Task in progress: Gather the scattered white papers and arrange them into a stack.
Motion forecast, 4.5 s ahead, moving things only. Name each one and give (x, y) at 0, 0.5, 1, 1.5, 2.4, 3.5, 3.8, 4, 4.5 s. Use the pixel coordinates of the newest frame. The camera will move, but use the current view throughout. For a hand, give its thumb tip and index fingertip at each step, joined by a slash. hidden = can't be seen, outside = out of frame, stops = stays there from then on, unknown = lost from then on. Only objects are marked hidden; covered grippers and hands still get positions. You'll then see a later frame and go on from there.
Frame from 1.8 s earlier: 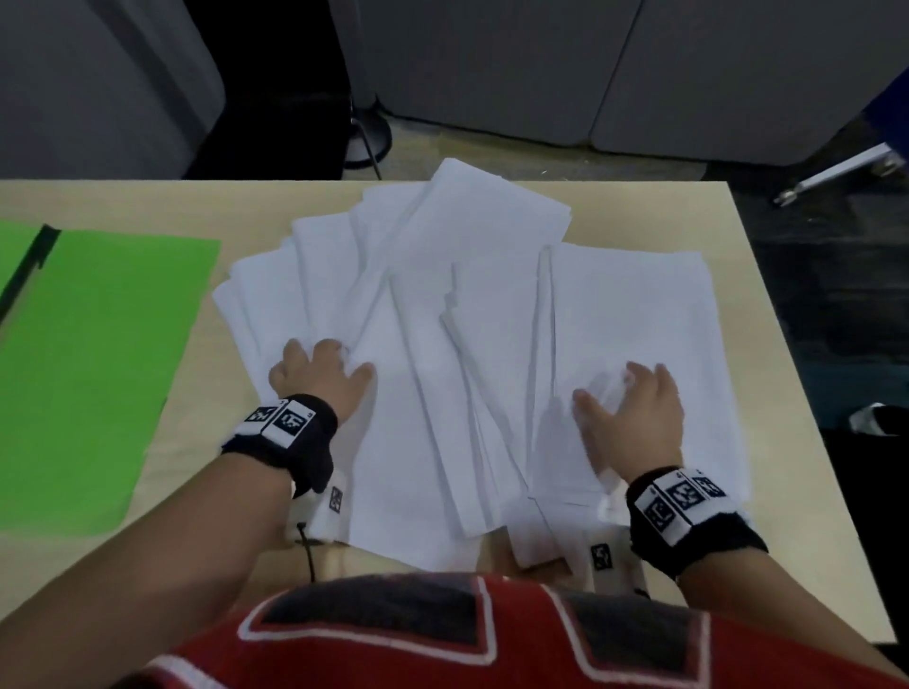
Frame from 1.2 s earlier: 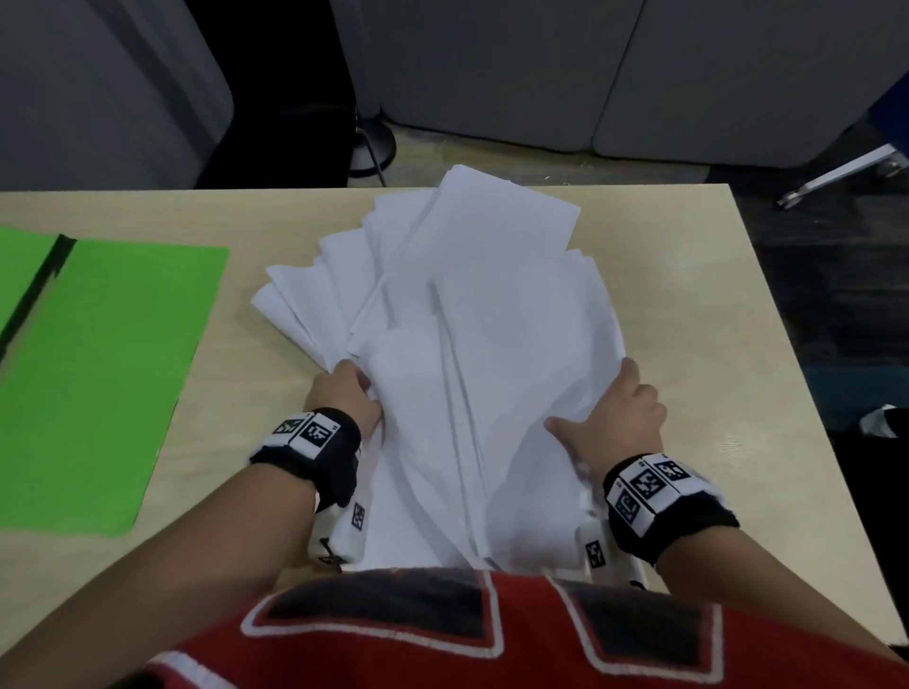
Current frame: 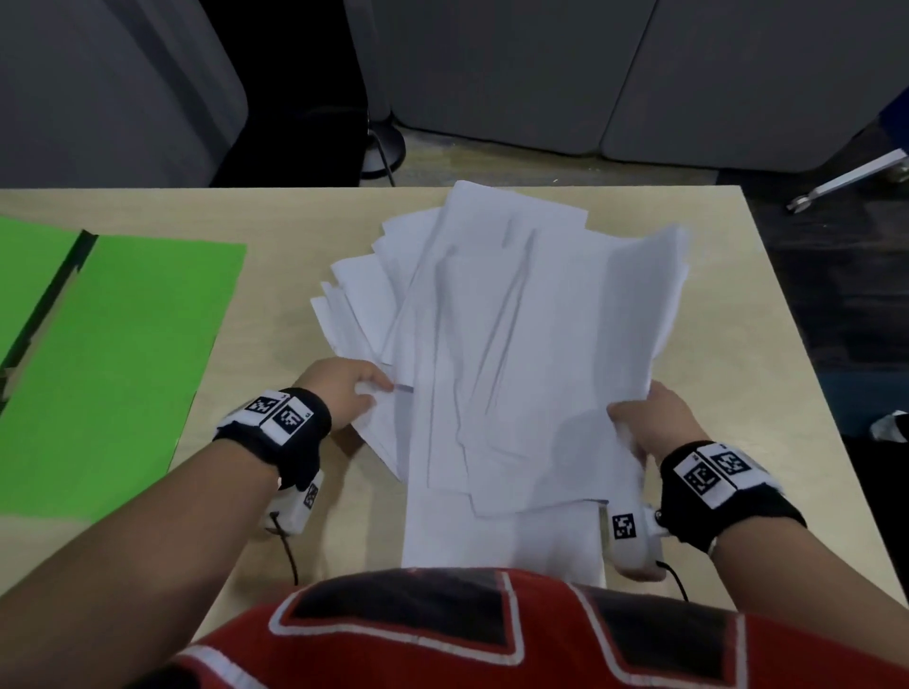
stack of white papers: (504, 369) (483, 372) (504, 371) (508, 348) (501, 323) (530, 321) (523, 370) (525, 348) (526, 316)
left hand: (365, 396)/(388, 387) (372, 402)/(373, 407) (387, 360)/(382, 327) (422, 343)/(382, 324) (399, 349)/(398, 362) (383, 355)/(378, 256) (361, 341)/(332, 234) (400, 413)/(358, 271) (417, 360)/(413, 317)
right hand: (620, 409)/(615, 396) (550, 434)/(598, 401) (609, 405)/(604, 383) (614, 418)/(602, 393) (576, 373)/(575, 358) (614, 357)/(632, 334) (617, 364)/(686, 292) (607, 361)/(624, 326) (585, 363)/(625, 320)

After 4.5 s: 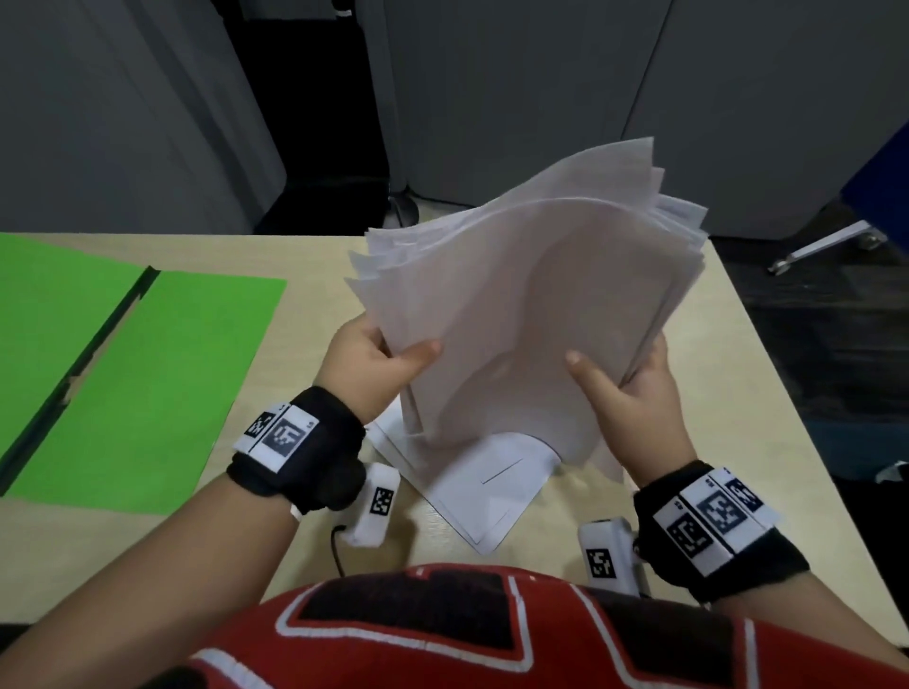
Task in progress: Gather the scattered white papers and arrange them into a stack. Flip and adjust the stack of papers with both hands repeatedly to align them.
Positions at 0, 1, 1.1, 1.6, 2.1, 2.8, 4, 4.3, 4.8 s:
stack of white papers: (525, 313) (533, 360) (526, 364) (504, 396) (471, 397) (486, 404) (522, 314) (519, 324) (509, 338)
left hand: (440, 345)/(437, 314) (418, 433)/(384, 395) (412, 440)/(384, 389) (386, 416)/(376, 349) (433, 375)/(390, 364) (449, 415)/(441, 390) (433, 273)/(392, 197) (433, 238)/(455, 214) (382, 245)/(387, 216)
right hand: (574, 352)/(603, 315) (643, 382)/(628, 372) (638, 381)/(627, 376) (616, 401)/(625, 380) (528, 415)/(541, 373) (527, 430)/(528, 411) (645, 282)/(745, 195) (603, 286)/(640, 218) (627, 286)/(657, 229)

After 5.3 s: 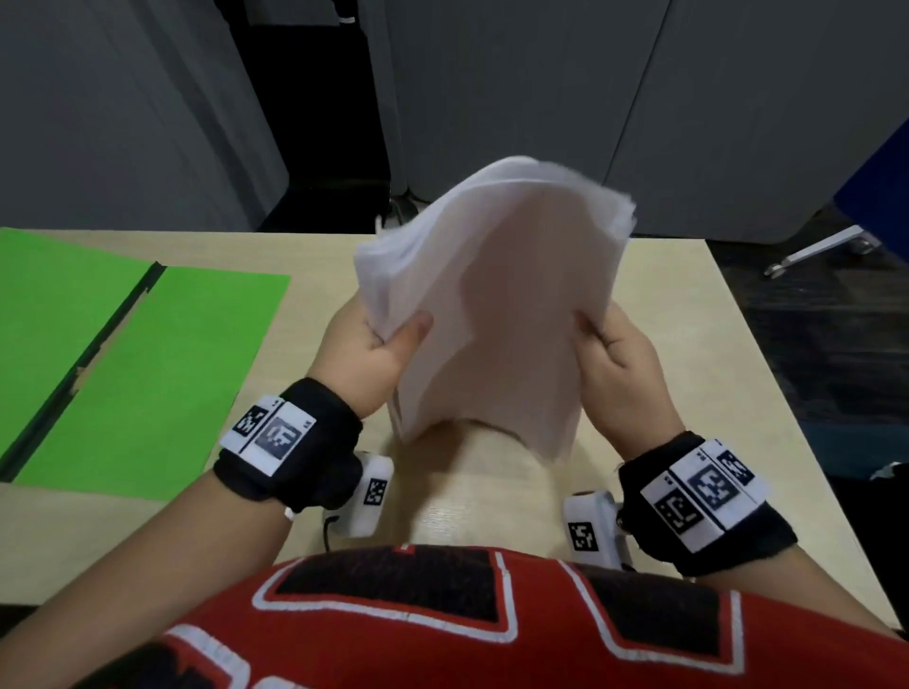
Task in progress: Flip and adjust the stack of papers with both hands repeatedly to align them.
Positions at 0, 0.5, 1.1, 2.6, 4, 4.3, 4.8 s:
stack of white papers: (494, 305) (492, 313) (495, 303) (494, 288) (457, 291) (471, 298) (493, 292)
left hand: (430, 317)/(424, 292) (420, 315)/(402, 277) (437, 336)/(432, 314) (442, 334)/(436, 297) (359, 249)/(357, 224) (388, 245)/(367, 204) (393, 284)/(401, 265)
right hand: (571, 313)/(548, 296) (589, 308)/(584, 290) (554, 338)/(541, 324) (560, 287)/(637, 229) (562, 286)/(566, 263) (563, 287)/(559, 280) (589, 278)/(652, 230)

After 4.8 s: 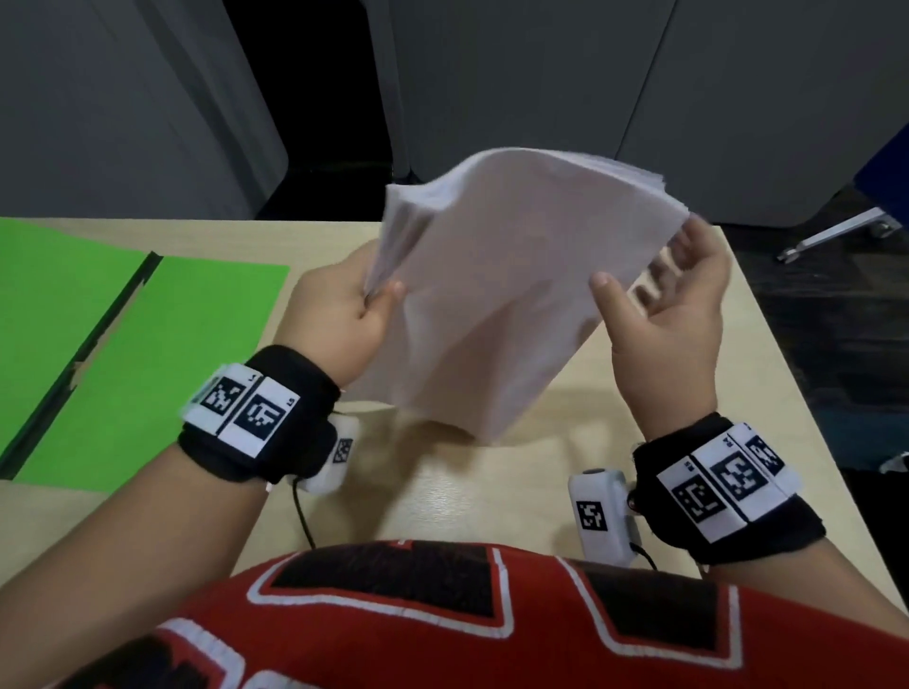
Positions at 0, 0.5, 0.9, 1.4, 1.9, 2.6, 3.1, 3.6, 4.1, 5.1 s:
stack of white papers: (500, 291) (499, 341) (469, 332) (477, 326) (470, 326) (474, 319) (466, 340) (471, 332) (510, 298) (508, 287)
left hand: (393, 282)/(402, 262) (396, 331)/(398, 318) (349, 274)/(339, 255) (377, 338)/(377, 316) (364, 339)/(357, 316) (357, 329)/(342, 303) (368, 357)/(347, 330) (372, 281)/(405, 266) (398, 261)/(393, 254) (440, 254)/(454, 249)
right hand: (603, 277)/(672, 224) (609, 286)/(604, 269) (591, 312)/(604, 319) (580, 340)/(579, 312) (581, 341)/(596, 315) (598, 323)/(620, 299) (582, 340)/(609, 305) (560, 320)/(623, 237) (605, 281)/(593, 279) (592, 286)/(591, 274)

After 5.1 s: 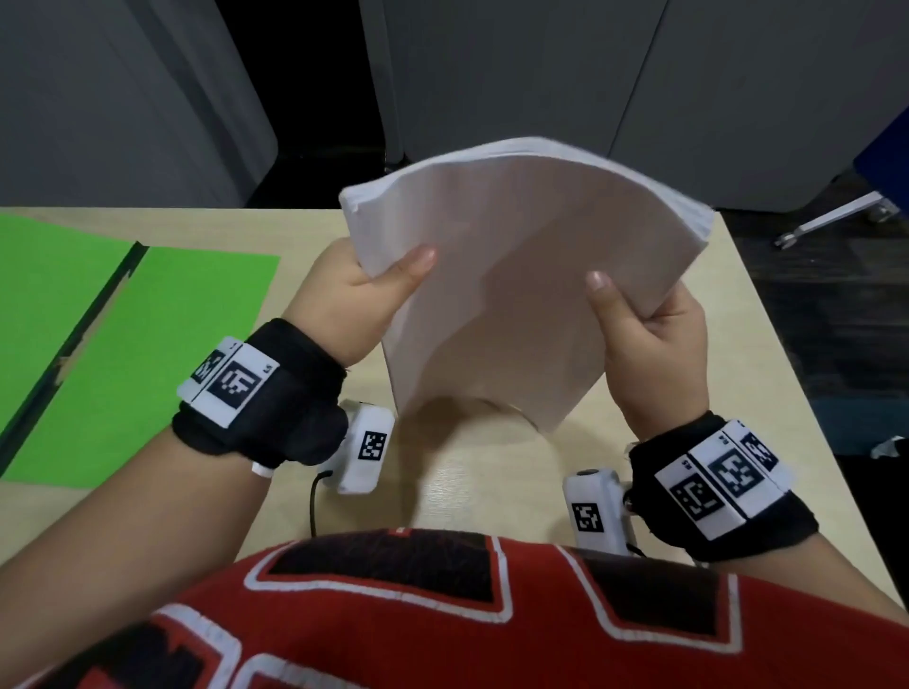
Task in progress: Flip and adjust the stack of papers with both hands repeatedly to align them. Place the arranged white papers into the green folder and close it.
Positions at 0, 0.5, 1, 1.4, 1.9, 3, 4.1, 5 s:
stack of white papers: (504, 280) (489, 270) (481, 291) (469, 294) (468, 290) (493, 369) (491, 386) (492, 385)
green folder with black spine: (75, 345) (75, 345) (75, 345) (75, 345) (102, 331) (372, 367) (393, 374) (399, 380)
left hand: (432, 246)/(447, 240) (403, 249)/(417, 237) (417, 328)/(421, 317) (335, 313)/(346, 303) (314, 362)/(278, 353) (373, 380)/(366, 364) (402, 387)/(384, 360) (246, 338)/(201, 357)
right hand: (590, 278)/(589, 265) (592, 280)/(588, 264) (528, 365)/(524, 367) (535, 343)/(523, 339) (527, 336)/(520, 337) (548, 383)/(543, 382) (553, 402)/(555, 398) (554, 404)/(563, 404)

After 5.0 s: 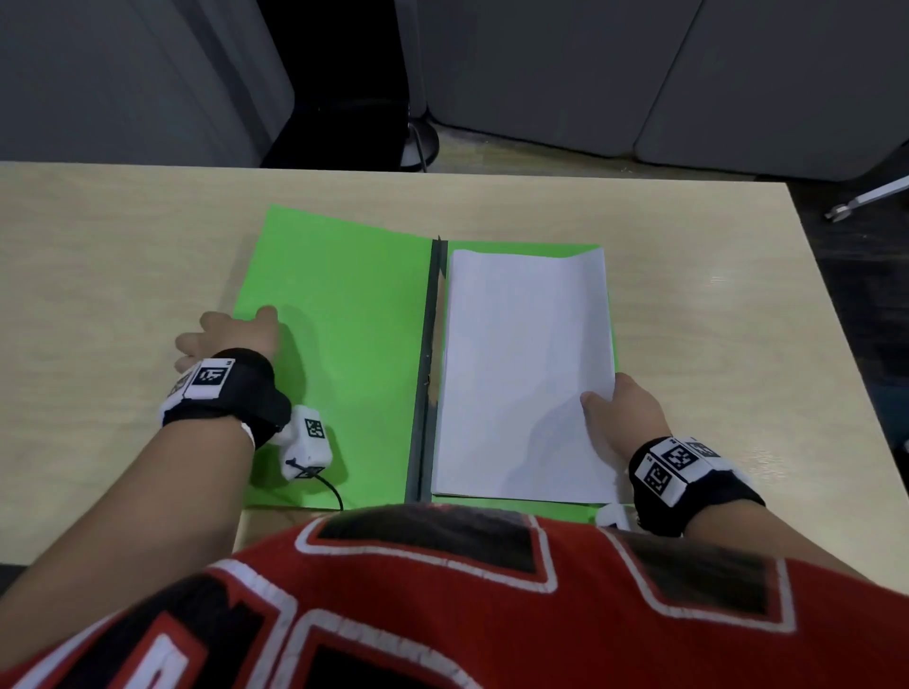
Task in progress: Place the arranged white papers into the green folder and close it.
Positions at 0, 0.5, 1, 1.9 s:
green folder with black spine: (429, 362) (454, 408) (602, 474) (567, 382)
left hand: (269, 314)/(223, 331) (387, 256)/(374, 228) (539, 338)/(543, 330) (492, 408)/(445, 366)
right hand: (592, 393)/(600, 392) (629, 414)/(628, 411) (673, 423)/(651, 441) (616, 418)/(634, 437)

